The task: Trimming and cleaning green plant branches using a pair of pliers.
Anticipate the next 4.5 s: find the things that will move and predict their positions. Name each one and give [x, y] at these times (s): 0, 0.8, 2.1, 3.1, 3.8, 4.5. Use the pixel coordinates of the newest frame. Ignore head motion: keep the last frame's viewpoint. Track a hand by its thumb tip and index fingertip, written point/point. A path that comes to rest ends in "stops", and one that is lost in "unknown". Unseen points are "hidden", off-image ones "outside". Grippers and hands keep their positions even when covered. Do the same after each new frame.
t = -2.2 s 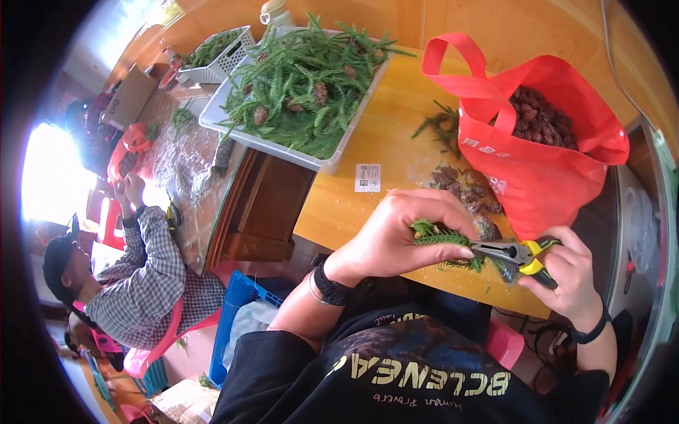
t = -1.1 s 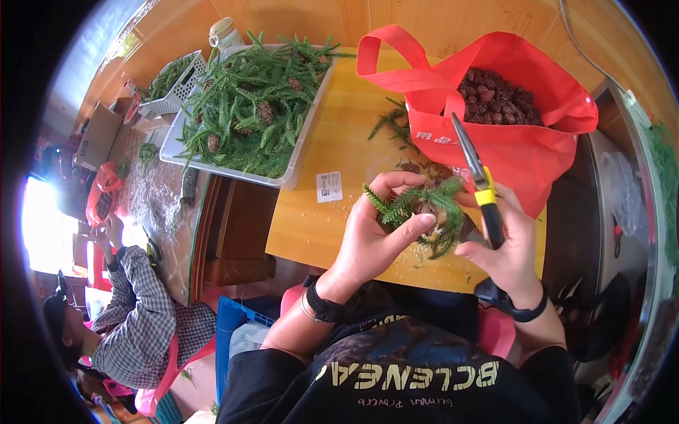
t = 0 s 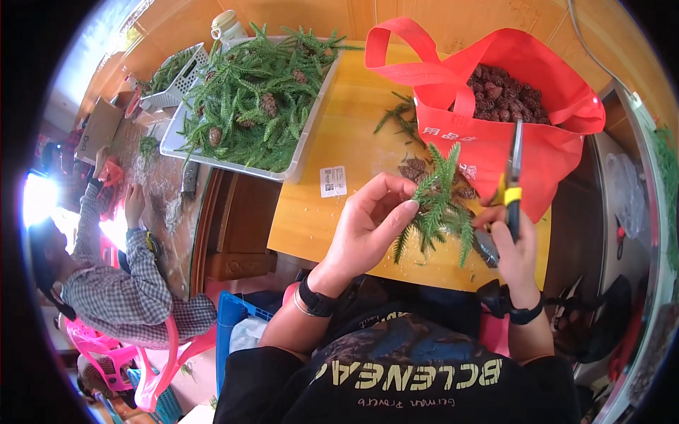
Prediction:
yellow and black needle-nose pliers: [512, 187] [491, 189] [482, 205] [469, 245] [465, 247] [453, 244]
green fir sprig with attached pine cone: [438, 204] [442, 235] [430, 224] [430, 221] [432, 228] [426, 233]
left hand: [413, 207]/[416, 194] [435, 252]/[440, 218] [425, 225]/[431, 209] [420, 236]/[412, 220] [423, 241]/[425, 227] [417, 233]/[419, 220]
right hand: [495, 223]/[484, 219] [463, 222]/[467, 198] [441, 233]/[459, 223] [467, 292]/[473, 271] [472, 290]/[470, 282] [461, 280]/[468, 268]

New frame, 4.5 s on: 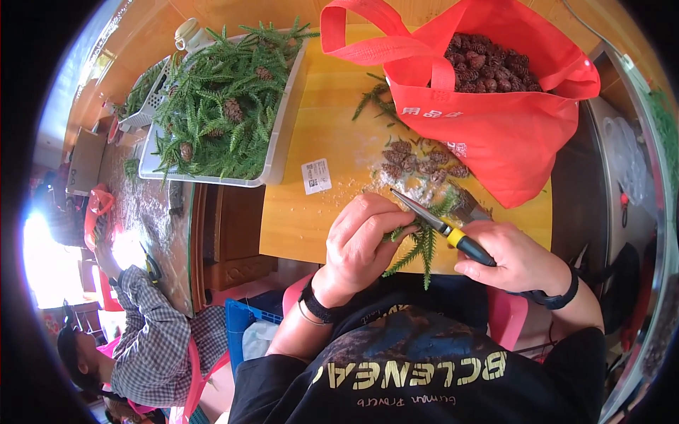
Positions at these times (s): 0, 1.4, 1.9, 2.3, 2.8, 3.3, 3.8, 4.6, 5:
yellow and black needle-nose pliers: [450, 232] [461, 169] [454, 176] [445, 178] [445, 171] [445, 175] [459, 162] [527, 229] [525, 233]
green fir sprig with attached pine cone: [419, 226] [393, 213] [402, 224] [411, 223] [406, 222] [406, 227] [410, 222] [223, 79] [212, 84]
left hand: [409, 226]/[410, 214] [380, 223]/[375, 210] [391, 216]/[387, 197] [406, 224]/[398, 197] [407, 231]/[402, 200] [397, 222]/[402, 201] [395, 217]/[403, 204] [190, 75]/[197, 69] [161, 69]/[147, 61]
right hand: [462, 271]/[469, 257] [469, 220]/[468, 215] [426, 246]/[439, 176] [433, 219]/[434, 189] [434, 215]/[431, 190] [431, 218]/[442, 200] [437, 211]/[444, 191] [495, 241]/[489, 224] [495, 244]/[493, 229]

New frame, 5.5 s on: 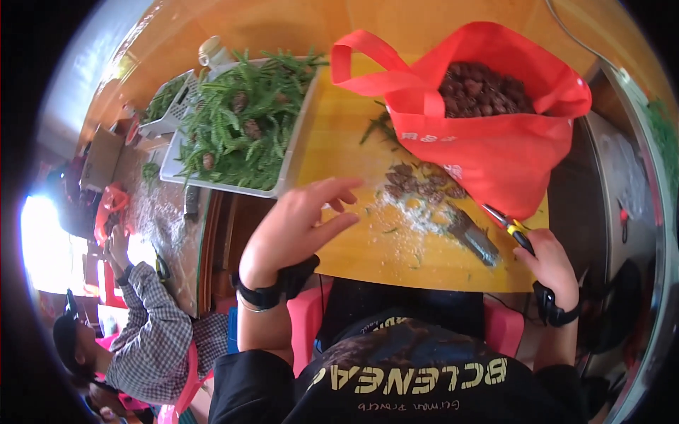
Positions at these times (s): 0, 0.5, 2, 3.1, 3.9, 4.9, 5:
yellow and black needle-nose pliers: [512, 227] [509, 233] [530, 233] stops
small brown pine cone: hidden [397, 184] [389, 213] [407, 235] [417, 234] [413, 257] [414, 258]
thin piece of wire: hidden hidden hidden [414, 236] [428, 235] hidden hidden
left hand: [349, 219]/[358, 185] [394, 205]/[400, 183] [387, 222]/[390, 199] [413, 258]/[399, 220] [419, 255]/[412, 224] [403, 256]/[411, 252] [403, 255]/[411, 253]
right hand: [521, 253]/[528, 242] [518, 253]/[526, 243] [466, 211]/[468, 207] [435, 240]/[432, 234] [439, 236]/[439, 230] [441, 251]/[434, 238] [441, 252]/[431, 239]

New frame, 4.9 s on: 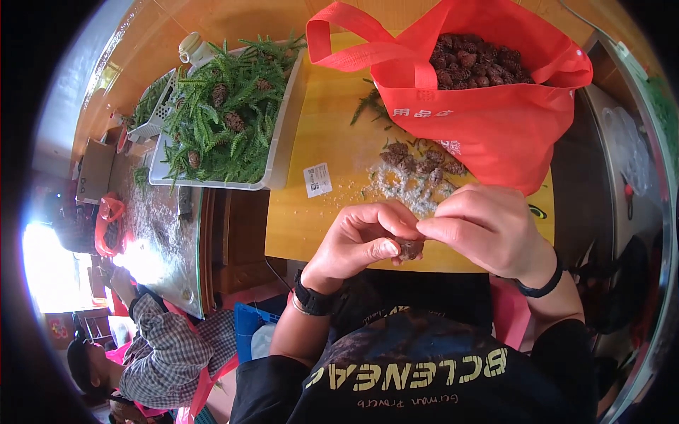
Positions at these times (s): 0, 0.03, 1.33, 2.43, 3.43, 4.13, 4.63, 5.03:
yellow and black needle-nose pliers: [536, 212] [536, 212] [536, 212] [536, 212] [536, 212] [536, 212] [503, 208] [514, 211]
small brown pine cone: [408, 246] [409, 247] [401, 225] [414, 236] [410, 226] [422, 232] [406, 215] [396, 214]
thin piece of wire: hidden hidden [427, 219] [438, 218] [426, 216] [425, 213] [413, 201] [396, 197]
left hand: [397, 246]/[406, 240] [397, 246]/[406, 241] [394, 225]/[400, 213] [408, 242]/[415, 227] [418, 235]/[415, 215] [424, 240]/[422, 224] [404, 221]/[404, 204] [394, 218]/[391, 200]
right hand: [440, 236]/[430, 224] [439, 238]/[427, 226] [443, 226]/[441, 193] [427, 241]/[428, 224] [429, 224]/[436, 217] [437, 229]/[443, 220] [506, 235]/[508, 210] [526, 233]/[526, 210]

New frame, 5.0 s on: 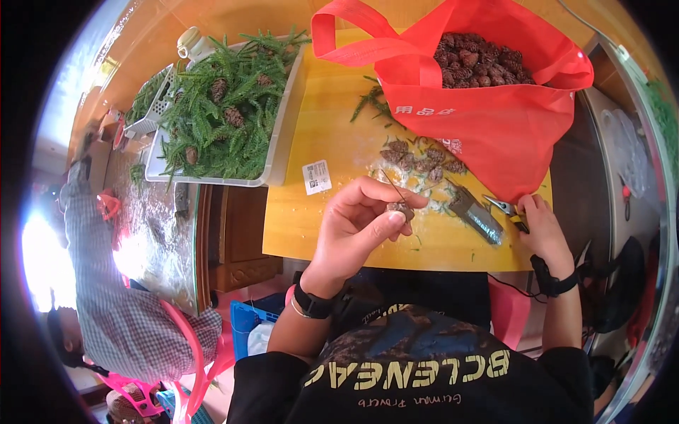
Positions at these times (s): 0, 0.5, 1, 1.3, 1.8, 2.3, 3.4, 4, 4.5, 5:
yellow and black needle-nose pliers: [512, 211] [522, 224] [485, 222] [480, 226] [477, 227] [471, 225] [470, 218] stops
small brown pine cone: [400, 212] [404, 211] [404, 214] [409, 214] [405, 204] [404, 208] [403, 199] [400, 192] [403, 193] [405, 196]
thin piece of wire: [400, 195] [405, 193] [405, 192] [409, 192] [406, 187] [406, 186] [406, 183] stops
left hand: [398, 216]/[395, 198] [402, 218]/[399, 197] [405, 222]/[400, 204] [412, 221]/[401, 206] [398, 207]/[393, 197] [401, 215]/[394, 200] [394, 198]/[394, 190] [396, 196]/[392, 175] [400, 203]/[395, 190] [397, 206]/[395, 200]
right hand: [524, 233]/[524, 210] [528, 248]/[537, 241] [494, 253]/[505, 245] [487, 253]/[506, 246] [482, 249]/[503, 246] [482, 253]/[501, 247] [481, 243]/[497, 236] stops

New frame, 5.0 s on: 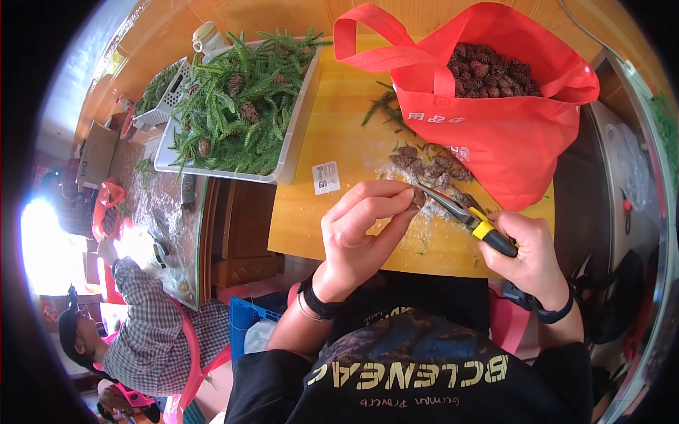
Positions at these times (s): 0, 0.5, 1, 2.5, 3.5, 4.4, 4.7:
yellow and black needle-nose pliers: [477, 223] [509, 215] [493, 212] [513, 224] stops
small brown pine cone: [414, 198] [399, 192] [435, 206] [440, 173] hidden [463, 193] [467, 198]
thin piece of wire: [415, 183] hidden hidden hidden [467, 163] [477, 184] [479, 192]
bunch of green fir sprigs: [385, 106] [385, 106] [385, 106] [384, 166] [408, 166] [406, 185] [412, 197]
left hand: [405, 208]/[404, 201] [393, 200]/[388, 179] [427, 210]/[426, 191] [358, 168]/[349, 165] [410, 201]/[387, 137] [414, 202]/[394, 163] [423, 252]/[389, 131]
right hand: [485, 245]/[503, 243] [515, 243]/[531, 239] [491, 233]/[489, 208] [422, 177]/[428, 174] [451, 155]/[432, 155] [435, 207]/[456, 194] [441, 209]/[460, 196]

